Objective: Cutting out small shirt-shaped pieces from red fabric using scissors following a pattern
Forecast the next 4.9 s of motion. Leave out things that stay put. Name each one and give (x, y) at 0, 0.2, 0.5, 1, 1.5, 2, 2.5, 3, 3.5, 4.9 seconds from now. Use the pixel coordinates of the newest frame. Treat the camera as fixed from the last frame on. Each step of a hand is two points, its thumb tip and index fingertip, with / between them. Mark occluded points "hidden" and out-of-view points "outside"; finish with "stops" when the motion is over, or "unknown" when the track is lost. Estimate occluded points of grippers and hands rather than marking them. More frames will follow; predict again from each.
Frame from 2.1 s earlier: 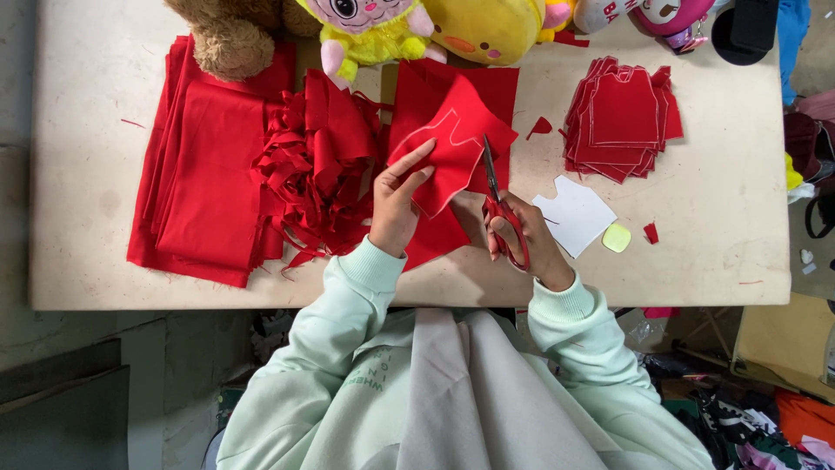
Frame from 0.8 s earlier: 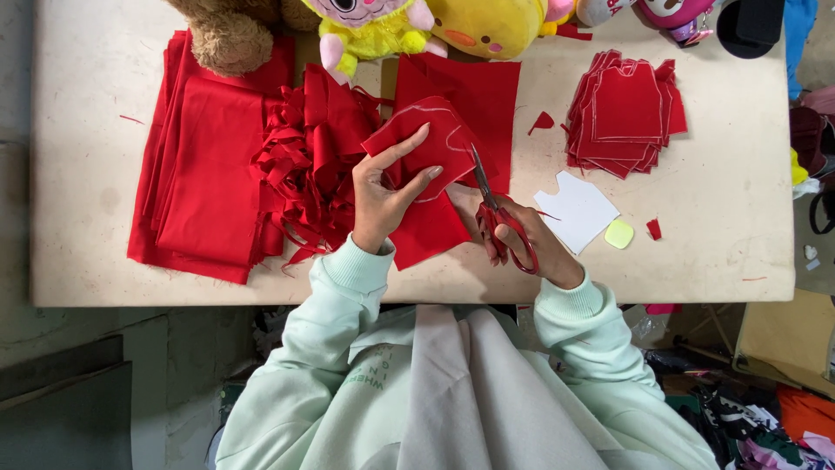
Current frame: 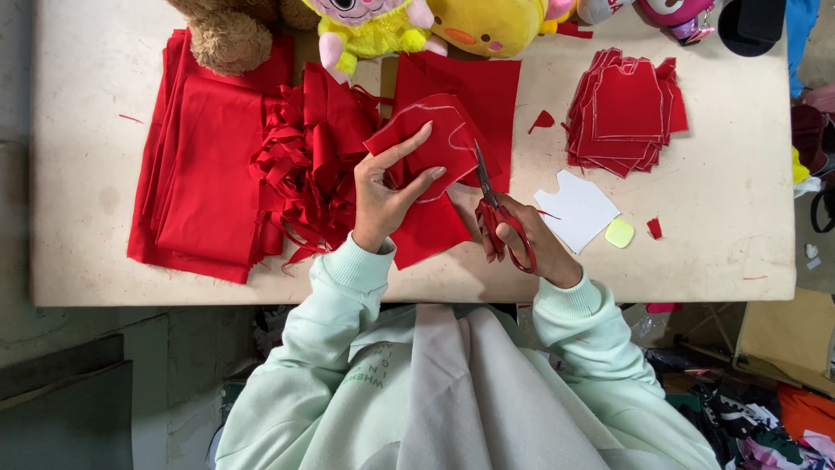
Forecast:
red-handled scissors: (492, 204) (492, 203) (492, 202) (493, 202) (497, 195) (482, 198) (479, 207) stops
red fabric piece with chalk shirt outline: (428, 145) (428, 144) (428, 143) (430, 143) (439, 142) (456, 136) (444, 130) (426, 126) (435, 128) (434, 147)
left hand: (447, 170)/(430, 127) (447, 169)/(429, 126) (447, 168)/(429, 125) (447, 169)/(427, 125) (425, 157)/(416, 117) (433, 170)/(412, 128) (431, 156)/(419, 128) (412, 148)/(411, 117) (409, 151)/(413, 122) (455, 178)/(426, 142)
right hand: (494, 230)/(477, 233) (497, 229)/(479, 232) (494, 228)/(479, 233) (496, 229)/(481, 232) (494, 213)/(484, 226) (488, 207)/(469, 230) (483, 222)/(470, 235) (469, 229)/(468, 239) (471, 228)/(472, 238) (490, 221)/(457, 242)

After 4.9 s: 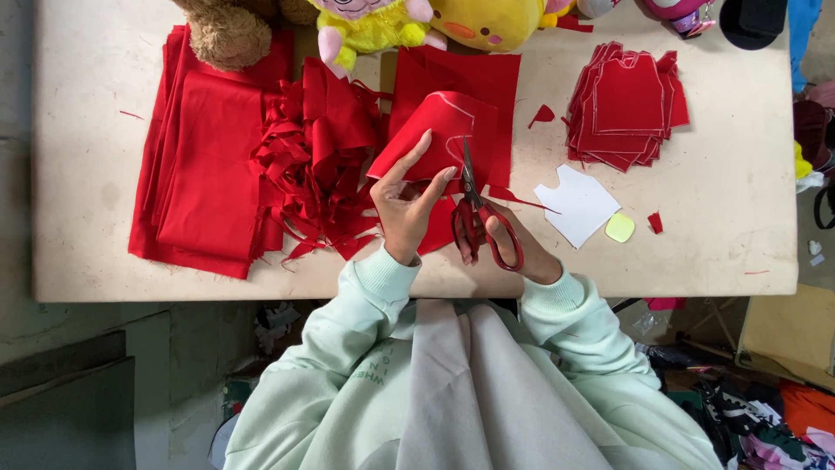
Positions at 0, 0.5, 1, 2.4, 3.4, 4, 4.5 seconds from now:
red-handled scissors: (474, 201) (484, 202) (488, 206) (481, 201) (480, 191) (488, 186) (494, 186)
left hand: (454, 172)/(425, 136) (450, 184)/(430, 141) (449, 185)/(432, 138) (450, 179)/(427, 124) (445, 165)/(432, 129) (420, 160)/(402, 126) (428, 165)/(418, 132)
right hand: (489, 215)/(456, 236) (496, 232)/(482, 237) (494, 236)/(490, 239) (482, 228)/(478, 232) (489, 221)/(471, 227) (499, 216)/(472, 220) (505, 215)/(481, 220)

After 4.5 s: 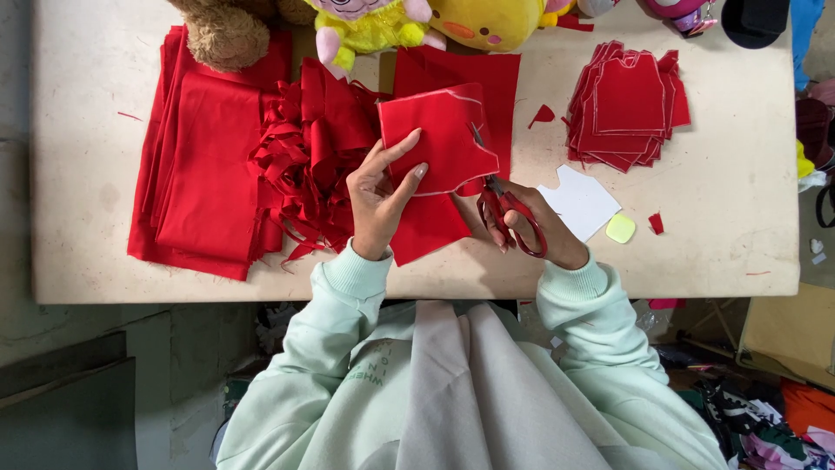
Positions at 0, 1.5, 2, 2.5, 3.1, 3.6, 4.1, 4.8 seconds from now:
red fabric piece with chalk shirt outline: (437, 140) (456, 175) (457, 175) (458, 177) (455, 172) (456, 171) (452, 170) (457, 180)
left hand: (427, 167)/(417, 133) (448, 195)/(439, 131) (453, 199)/(441, 132) (456, 205)/(446, 136) (456, 200)/(441, 127) (459, 197)/(442, 121) (460, 196)/(440, 123) (451, 184)/(443, 123)
right hand: (504, 217)/(480, 222) (499, 225)/(470, 222) (492, 222)/(468, 216) (496, 225)/(468, 213) (490, 219)/(469, 222) (490, 217)/(464, 220) (486, 213)/(461, 221) (489, 211)/(476, 226)

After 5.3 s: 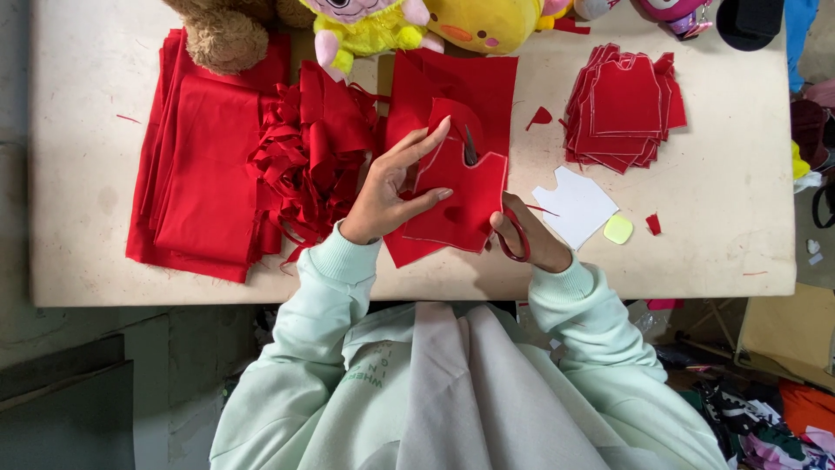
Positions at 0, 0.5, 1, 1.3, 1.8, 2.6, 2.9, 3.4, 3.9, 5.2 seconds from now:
red-handled scissors: (488, 198) (502, 193) (508, 188) (508, 186) (510, 185) (508, 184) (508, 185) (509, 167) (490, 160) (493, 161)
red fabric piece with chalk shirt outline: (455, 189) (444, 200) (440, 192) (441, 189) (441, 187) (441, 186) (441, 185) (452, 148) (444, 141) (429, 147)
left hand: (450, 191)/(446, 123) (442, 200)/(453, 126) (436, 201)/(456, 126) (436, 200)/(459, 124) (434, 198)/(458, 123) (434, 192)/(448, 116) (432, 186)/(441, 110) (437, 180)/(440, 106) (434, 152)/(427, 130) (417, 145)/(411, 115)
right hand: (495, 218)/(474, 217) (505, 213)/(500, 226) (516, 213)/(519, 216) (513, 211)/(512, 213) (516, 216)/(513, 211) (511, 211)/(515, 210) (509, 213)/(517, 211) (501, 188)/(502, 197) (480, 173)/(479, 191) (507, 186)/(469, 200)

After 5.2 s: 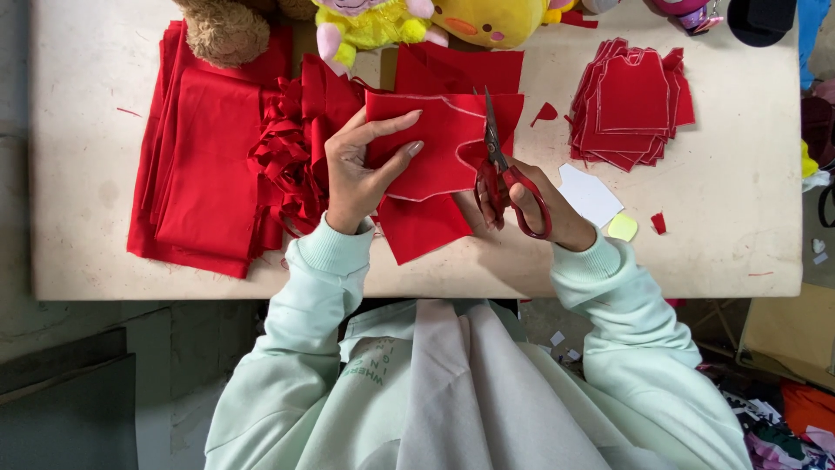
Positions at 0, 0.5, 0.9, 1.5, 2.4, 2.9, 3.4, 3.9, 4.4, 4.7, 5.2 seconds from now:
red-handled scissors: (497, 161) (506, 171) (523, 182) (526, 180) (525, 179) (522, 179) (519, 178) (516, 178) (515, 174) stops
left hand: (420, 142)/(414, 112) (411, 147)/(408, 115) (414, 153)/(415, 120) (415, 150)/(416, 114) (422, 151)/(423, 117) (427, 153)/(431, 121) (425, 149)/(429, 117) (429, 154)/(435, 121) (429, 150)/(433, 117) (434, 153)/(441, 120) (436, 154)/(443, 123)
right hand: (511, 186)/(473, 199) (517, 204)/(506, 205) (528, 213)/(529, 207) (532, 215)/(538, 207) (529, 214)/(530, 208) (535, 214)/(521, 207) (528, 211)/(526, 209) (528, 212)/(518, 209) (522, 209)/(521, 211) (527, 205)/(511, 209) (521, 204)/(514, 207)

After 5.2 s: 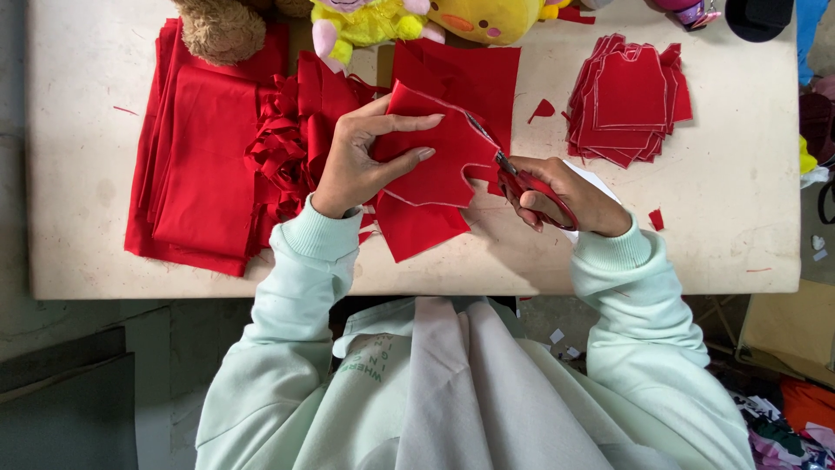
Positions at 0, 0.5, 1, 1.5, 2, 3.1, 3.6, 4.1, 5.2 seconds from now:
red fabric piece with chalk shirt outline: (437, 149) (439, 148) (442, 148) (442, 142) (448, 153) (436, 168) stops
left hand: (432, 150)/(439, 119) (434, 150)/(439, 116) (438, 153)/(443, 120) (437, 145)/(439, 110) (446, 159)/(451, 125) (435, 167)/(445, 135) stops
right hand: (517, 200)/(511, 204) (516, 196)/(506, 205) (517, 190)/(498, 200) (508, 185)/(496, 201) (512, 194)/(483, 197) (510, 208)/(500, 198) (511, 208)/(504, 197) stops

